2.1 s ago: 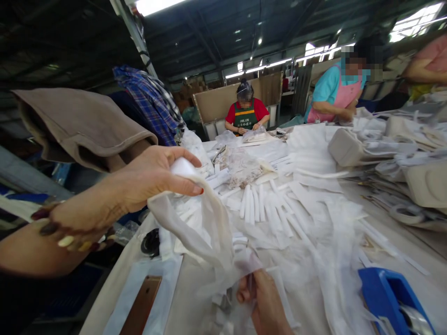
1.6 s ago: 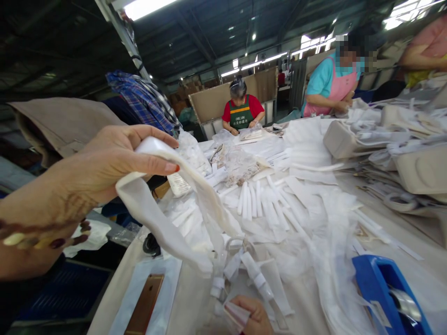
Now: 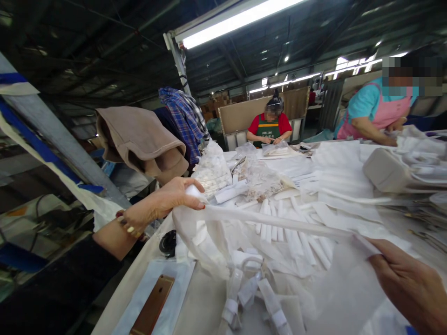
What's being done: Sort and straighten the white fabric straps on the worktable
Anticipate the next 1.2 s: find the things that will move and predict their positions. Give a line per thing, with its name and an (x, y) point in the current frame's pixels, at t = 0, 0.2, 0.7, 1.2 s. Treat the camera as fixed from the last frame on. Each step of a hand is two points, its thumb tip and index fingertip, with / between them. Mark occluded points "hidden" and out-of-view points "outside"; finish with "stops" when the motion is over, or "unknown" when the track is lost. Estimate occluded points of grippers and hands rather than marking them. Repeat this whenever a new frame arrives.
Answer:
cream-white fabric strap: (196, 223) (192, 220) (213, 235) (229, 235)
bunch of sheer white straps: (346, 261) (378, 259) outside (389, 294)
left hand: (205, 207)/(202, 192) (201, 202)/(195, 191) (228, 205)/(223, 202) (254, 210)/(251, 208)
right hand: (367, 248)/(350, 242) (397, 250)/(378, 248) outside/(437, 223) (394, 280)/(379, 288)

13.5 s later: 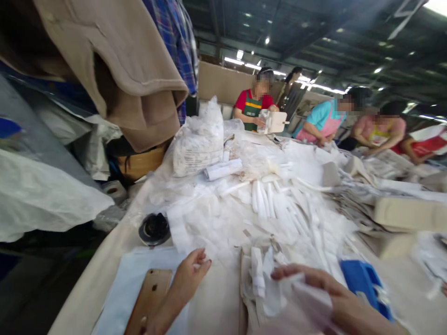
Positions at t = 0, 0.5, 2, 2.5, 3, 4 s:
bunch of sheer white straps: hidden (305, 299) (235, 326) outside outside outside
sheer white fabric strap: hidden (257, 276) (207, 299) (214, 318) (146, 225) hidden
left hand: (211, 264)/(207, 252) (258, 280)/(262, 274) (216, 264)/(227, 263) (216, 280)/(221, 276) (160, 236)/(172, 260) (223, 294)/(230, 314)

